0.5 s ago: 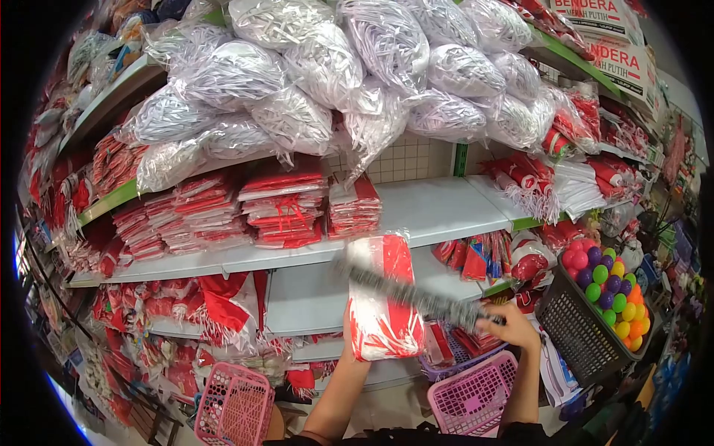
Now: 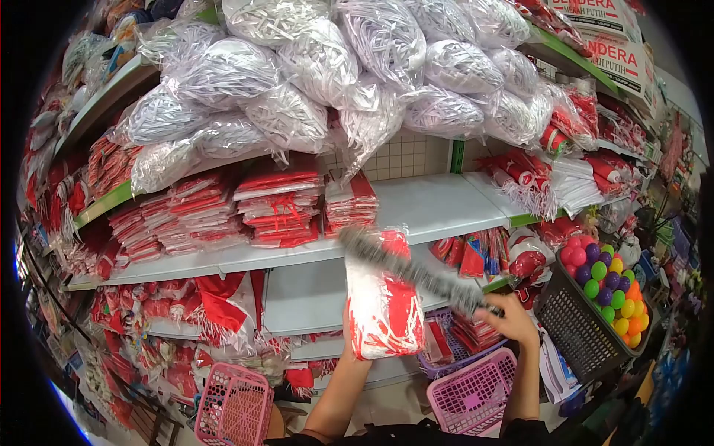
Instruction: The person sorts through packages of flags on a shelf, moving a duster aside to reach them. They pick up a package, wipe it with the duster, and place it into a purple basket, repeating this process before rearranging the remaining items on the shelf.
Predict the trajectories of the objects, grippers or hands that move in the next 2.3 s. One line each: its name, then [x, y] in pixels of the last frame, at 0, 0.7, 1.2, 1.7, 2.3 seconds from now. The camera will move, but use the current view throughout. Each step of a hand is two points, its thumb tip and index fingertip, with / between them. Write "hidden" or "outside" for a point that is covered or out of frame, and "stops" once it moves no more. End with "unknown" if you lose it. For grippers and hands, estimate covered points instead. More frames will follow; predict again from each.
red and white flag package: [383, 295] [380, 265] [358, 198] [358, 184] hidden
black and grey duster: [418, 275] [433, 197] [439, 198] [439, 198] hidden
left hand: [358, 293]/[378, 283] [347, 257]/[369, 245] [329, 217]/[357, 203] [363, 246]/[377, 233] [432, 342]/[442, 342]
right hand: [477, 317]/[484, 308] [439, 218]/[447, 199] [379, 211]/[381, 200] [401, 221]/[409, 204] [452, 354]/[455, 349]

